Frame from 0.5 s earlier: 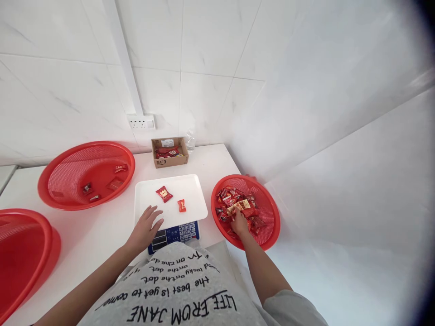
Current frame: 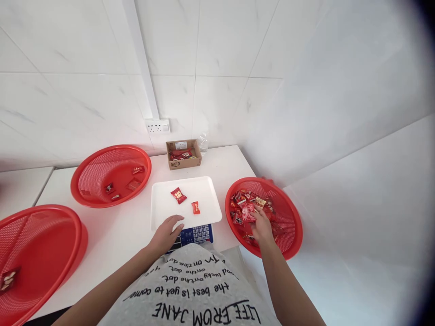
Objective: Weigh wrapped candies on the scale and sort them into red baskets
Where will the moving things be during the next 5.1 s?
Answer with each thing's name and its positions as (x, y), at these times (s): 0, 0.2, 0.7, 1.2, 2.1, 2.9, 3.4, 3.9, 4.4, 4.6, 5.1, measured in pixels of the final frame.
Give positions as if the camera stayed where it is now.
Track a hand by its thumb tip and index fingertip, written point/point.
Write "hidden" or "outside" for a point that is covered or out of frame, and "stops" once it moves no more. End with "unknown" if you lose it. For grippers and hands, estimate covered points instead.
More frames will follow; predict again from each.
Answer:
pink-red square packet: (248, 213) (214, 216) (190, 225) (185, 224) (184, 230) (182, 233) (181, 215) (176, 209) (177, 210) (178, 213) (173, 212)
small red candy: hidden hidden hidden hidden hidden hidden (194, 231) (197, 223) (186, 203) stops
left hand: (182, 224)/(185, 219) (192, 224)/(194, 221) (188, 220)/(192, 225) (186, 221)/(190, 223) (187, 226)/(188, 229) (184, 224)/(181, 231) (178, 222)/(178, 210) (183, 225)/(183, 216) (178, 228)/(178, 212) (179, 234)/(180, 217) (189, 220)/(190, 207)
right hand: (250, 211)/(252, 203) (213, 218)/(212, 208) (189, 231)/(183, 219) (198, 219)/(198, 216) (187, 232)/(192, 238) (188, 229)/(195, 242) (192, 226)/(190, 234) (205, 211)/(198, 212) (207, 219)/(207, 214) (223, 216)/(222, 212) (233, 220)/(233, 215)

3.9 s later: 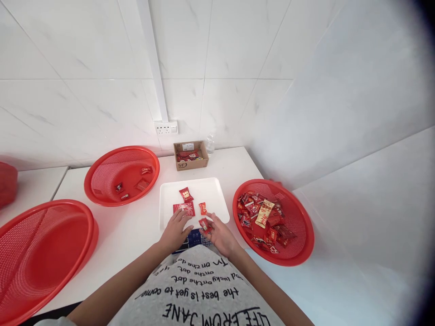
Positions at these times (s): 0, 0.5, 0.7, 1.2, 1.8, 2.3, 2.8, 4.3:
small red candy: (205, 224) (193, 202) stops
dark red candy: hidden hidden hidden hidden hidden hidden (251, 221) (218, 216)
left hand: (190, 225)/(191, 217) (186, 228)/(185, 212) (186, 234)/(188, 217) (197, 221)/(197, 207) (199, 207)/(198, 196) (193, 222)/(189, 207) (197, 222)/(193, 207) (193, 231)/(193, 222)
right hand: (214, 212)/(206, 213) (215, 220)/(214, 215) (231, 218)/(230, 213) (241, 222)/(241, 217) unknown

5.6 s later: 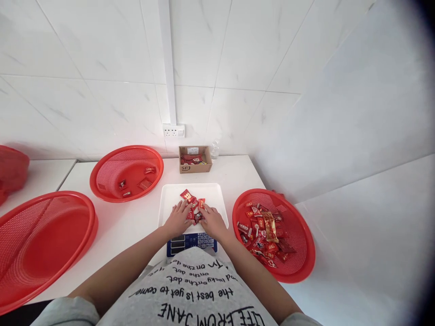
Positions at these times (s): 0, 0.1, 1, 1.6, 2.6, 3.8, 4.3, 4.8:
red plastic basket: (41, 248) (41, 248) (41, 248) (41, 248) (41, 248) (41, 248) (3, 264) outside
red plastic basket: (127, 173) (127, 173) (127, 173) (127, 173) (127, 173) (127, 173) (122, 188) (111, 204)
left hand: (193, 221)/(192, 204) (193, 223)/(193, 206) (184, 202)/(190, 196) (198, 205)/(198, 202) (200, 202)/(202, 198) (163, 202)/(162, 194) (100, 204)/(80, 197) (72, 209)/(55, 204)
right hand: (201, 221)/(197, 208) (201, 221)/(197, 210) (235, 230)/(237, 222) (235, 230)/(236, 222) (234, 230)/(236, 222) (239, 222)/(237, 219) (246, 227)/(243, 225) (246, 228)/(243, 227)

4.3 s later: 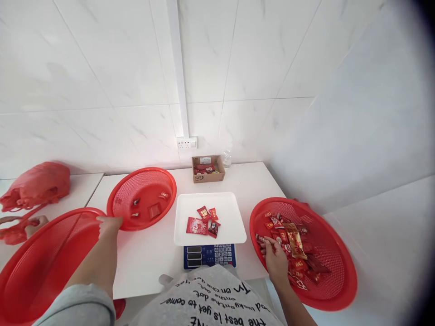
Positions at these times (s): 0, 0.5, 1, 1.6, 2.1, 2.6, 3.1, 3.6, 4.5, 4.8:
red candy with yellow print: (203, 213) (203, 213) (203, 213) (203, 213) (203, 213) (197, 214) (191, 214) (186, 215) (142, 190) (142, 190)
pink-red square packet: (197, 226) (197, 226) (197, 226) (197, 226) (197, 226) (204, 226) (200, 230) (190, 214) (158, 188) (158, 188)
dark red candy: (213, 228) (213, 228) (213, 228) (213, 228) (213, 228) (213, 228) (213, 228) (213, 228) (215, 219) (189, 208)
red plastic basket: (51, 264) (48, 249) (99, 196) (138, 188) (145, 186) stops
red plastic basket: (142, 198) (133, 213) (77, 266) stops
small red and white candy: (264, 241) (262, 240) (262, 241) (261, 240) (260, 240) (261, 240) (260, 240) (260, 240) (262, 240) (240, 232)
left hand: (124, 213)/(107, 206) (101, 217)/(89, 213) (104, 221)/(112, 209) (143, 215)/(151, 205) (203, 238)/(204, 214) (209, 228)/(208, 221) (201, 235)/(198, 226) (190, 218)/(185, 216) (216, 222)/(217, 222) (190, 209)/(192, 205)
right hand: (266, 239)/(264, 238) (266, 241)/(263, 239) (265, 242)/(263, 240) (265, 241)/(263, 240) (266, 242)/(263, 240) (265, 242)/(262, 240) (265, 242)/(262, 240) (266, 242)/(262, 240) (265, 239)/(265, 236) (234, 230)/(237, 219)

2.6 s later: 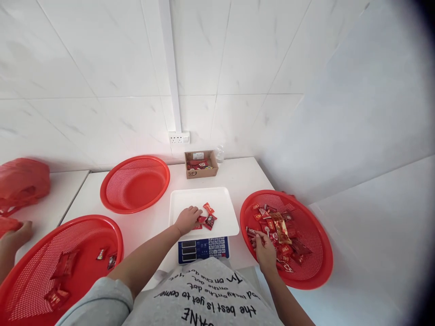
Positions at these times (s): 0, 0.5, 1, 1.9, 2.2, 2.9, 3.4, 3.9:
red candy with yellow print: (191, 210) (185, 211) (179, 212) (133, 187) stops
pink-red square packet: (198, 222) (194, 225) (184, 210) (150, 185) stops
dark red candy: (210, 221) (210, 221) (210, 221) (208, 214) (182, 204) (156, 190) stops
small red and white candy: (252, 232) (251, 233) (251, 232) (253, 232) (233, 226) (199, 218) stops
left hand: (203, 223)/(201, 216) (195, 230)/(192, 222) (184, 215)/(178, 212) (210, 217)/(210, 217) (184, 205)/(185, 201) (189, 224)/(189, 221) (205, 227)/(205, 226) (207, 230)/(207, 229)
right hand: (257, 234)/(253, 232) (257, 234)/(254, 232) (257, 233)/(254, 232) (257, 231)/(256, 228) (227, 224)/(230, 214) (254, 238)/(255, 226) (266, 228)/(263, 224) (270, 223)/(267, 222)

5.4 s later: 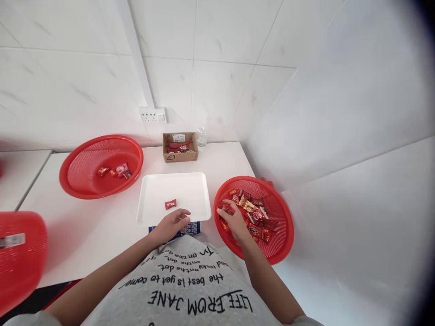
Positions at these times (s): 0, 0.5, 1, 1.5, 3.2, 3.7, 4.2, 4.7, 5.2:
long gold snack packet: (250, 207) (250, 207) (250, 207) (250, 207) (250, 207) (250, 207) (245, 206) (239, 204) (234, 202)
red and white square packet: (228, 209) (180, 214) (161, 211) (156, 215) (165, 211) stops
small orange candy: hidden (193, 210) (182, 202) stops
dark red candy: hidden (203, 213) (197, 210) (187, 212) (177, 214) stops
left hand: (190, 218)/(191, 215) (181, 209)/(182, 208) (161, 208)/(161, 207) (159, 213)/(159, 213) (164, 213)/(165, 207) (166, 213)/(167, 209) stops
right hand: (219, 210)/(221, 202) (192, 213)/(193, 203) (190, 205)/(194, 197) (181, 213)/(192, 199) unknown

